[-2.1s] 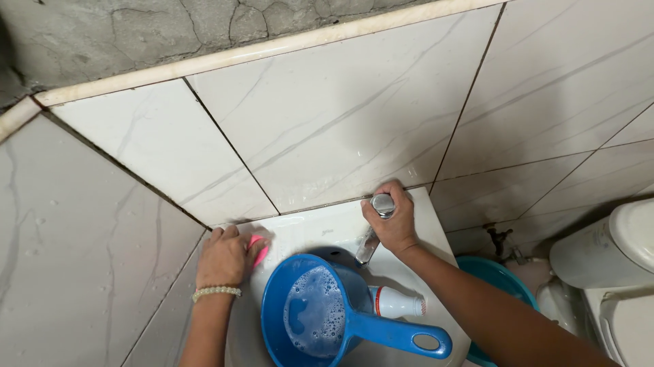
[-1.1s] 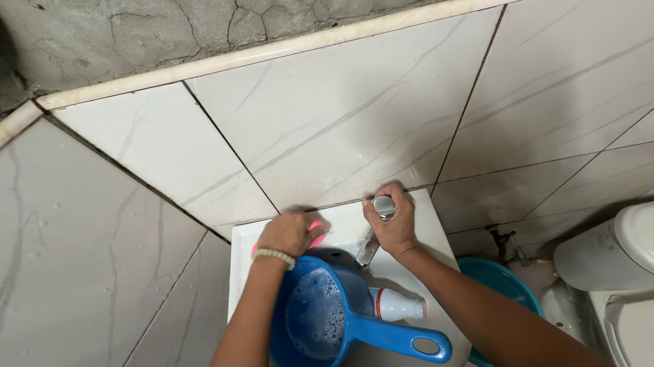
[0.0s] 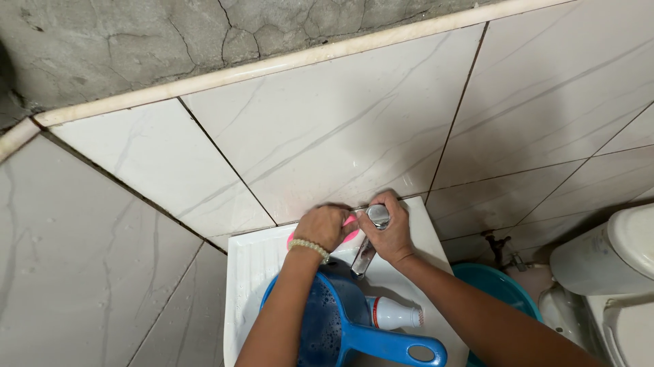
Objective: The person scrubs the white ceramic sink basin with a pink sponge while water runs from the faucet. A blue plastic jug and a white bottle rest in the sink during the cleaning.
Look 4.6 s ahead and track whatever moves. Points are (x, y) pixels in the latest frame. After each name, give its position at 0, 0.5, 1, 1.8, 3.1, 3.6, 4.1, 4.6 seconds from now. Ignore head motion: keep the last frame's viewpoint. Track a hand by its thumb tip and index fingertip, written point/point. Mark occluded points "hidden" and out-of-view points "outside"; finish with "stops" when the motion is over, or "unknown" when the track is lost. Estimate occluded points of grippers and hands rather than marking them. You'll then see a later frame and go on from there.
pink scrubbing sponge: (345, 227) (341, 236) (326, 241) (332, 226) (293, 239) (294, 236) (292, 192) (363, 146)
left hand: (359, 224)/(345, 223) (355, 237)/(340, 234) (341, 237)/(330, 233) (346, 224)/(335, 225) (312, 232)/(303, 230) (307, 230)/(299, 229) (310, 193)/(306, 189) (390, 146)/(388, 142)

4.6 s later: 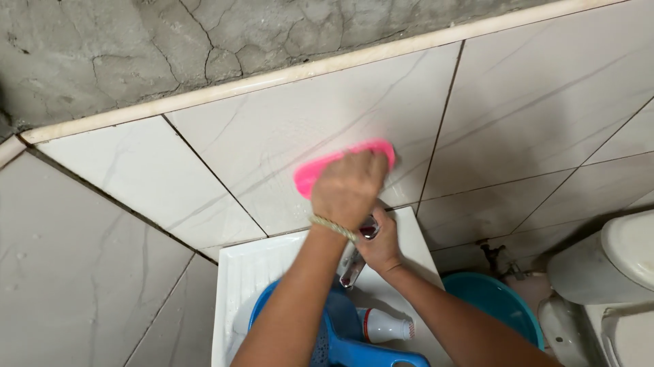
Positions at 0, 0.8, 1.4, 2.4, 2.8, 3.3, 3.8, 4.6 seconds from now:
pink scrubbing sponge: (342, 163) (278, 135) (273, 233) (244, 262) (330, 248) (289, 323) (270, 294) (279, 249)
left hand: (368, 163)/(366, 160) (294, 141)/(287, 141) (278, 228)/(266, 233) (261, 251)/(256, 250) (341, 246)/(333, 240) (305, 316)/(298, 322) (282, 291)/(279, 284) (290, 264)/(279, 239)

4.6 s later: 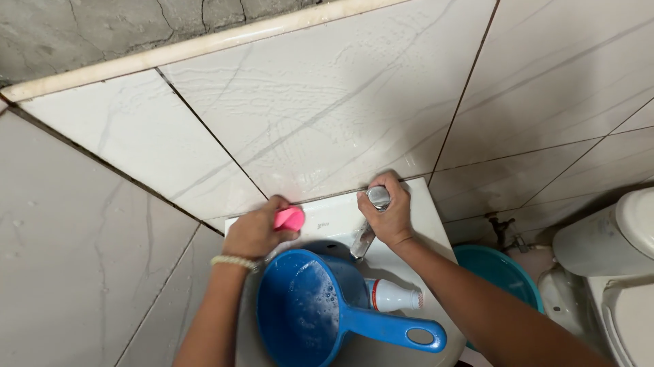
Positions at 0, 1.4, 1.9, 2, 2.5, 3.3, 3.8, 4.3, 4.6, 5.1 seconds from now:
pink scrubbing sponge: (287, 219) (274, 222) (336, 208) (289, 217) (346, 204) (352, 203) (276, 219) (329, 210) (257, 225) (346, 206)
left hand: (299, 235)/(287, 209) (292, 236)/(283, 209) (341, 224)/(338, 197) (300, 233)/(295, 205) (351, 221)/(346, 196) (359, 219)/(353, 195) (291, 234)/(279, 210) (335, 227)/(330, 201) (275, 240)/(264, 210) (353, 223)/(349, 197)

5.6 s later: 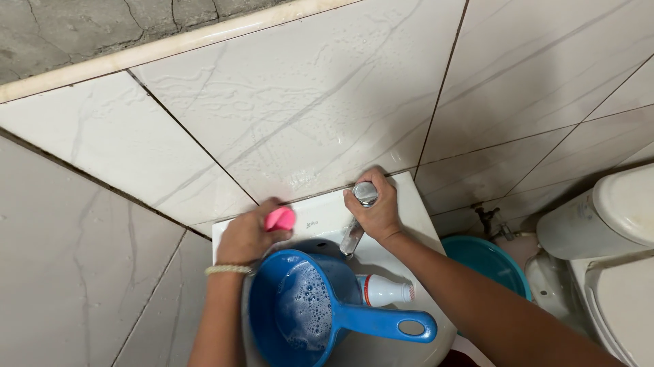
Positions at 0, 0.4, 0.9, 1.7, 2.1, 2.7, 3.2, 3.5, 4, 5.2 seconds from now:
pink scrubbing sponge: (279, 220) (327, 209) (274, 223) (280, 221) (339, 205) (295, 216) (317, 211) (303, 211) (319, 209) (295, 213)
left hand: (293, 235)/(284, 209) (336, 226)/(331, 200) (290, 237)/(281, 209) (292, 238)/(285, 211) (347, 222)/(341, 198) (307, 232)/(302, 208) (328, 228)/(323, 202) (316, 227)/(309, 204) (329, 226)/(325, 202) (309, 229)/(301, 207)

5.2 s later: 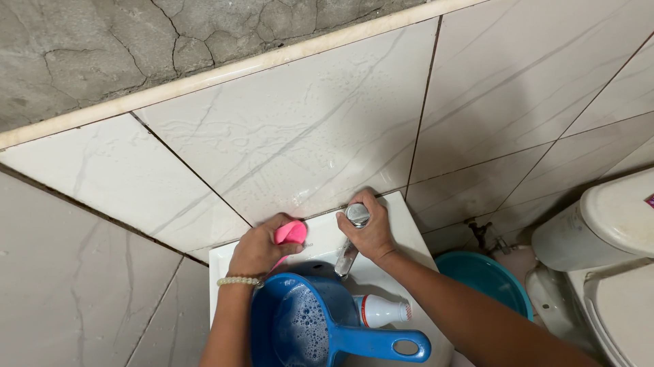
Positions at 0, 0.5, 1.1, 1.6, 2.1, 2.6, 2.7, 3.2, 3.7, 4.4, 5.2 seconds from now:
pink scrubbing sponge: (289, 234) (310, 232) (329, 226) (284, 238) (317, 230) (288, 237) (302, 233) (287, 238) (313, 230) (302, 233) (320, 229)
left hand: (303, 249)/(295, 228) (319, 249)/(315, 225) (337, 241)/(330, 219) (299, 250)/(291, 229) (328, 244)/(321, 222) (300, 250)/(292, 230) (314, 247)/(307, 226) (301, 252)/(293, 230) (323, 244)/(315, 222) (314, 247)/(306, 225) (330, 243)/(322, 222)

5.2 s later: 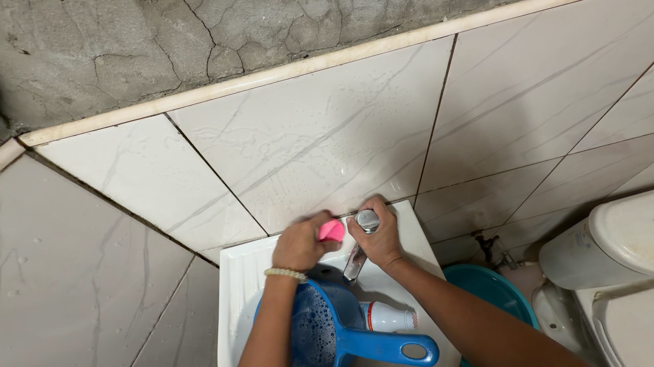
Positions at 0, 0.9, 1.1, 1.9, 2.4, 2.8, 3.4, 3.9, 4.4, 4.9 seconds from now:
pink scrubbing sponge: (330, 231) (326, 232) (311, 237) (330, 234) (310, 237) (320, 234) (334, 233) (321, 237) (306, 241) (328, 235)
left hand: (340, 246)/(332, 225) (336, 248)/(330, 227) (321, 252)/(315, 230) (338, 249)/(332, 224) (322, 253)/(317, 230) (329, 252)/(326, 228) (342, 249)/(337, 228) (329, 252)/(326, 229) (321, 256)/(316, 232) (336, 251)/(331, 229)

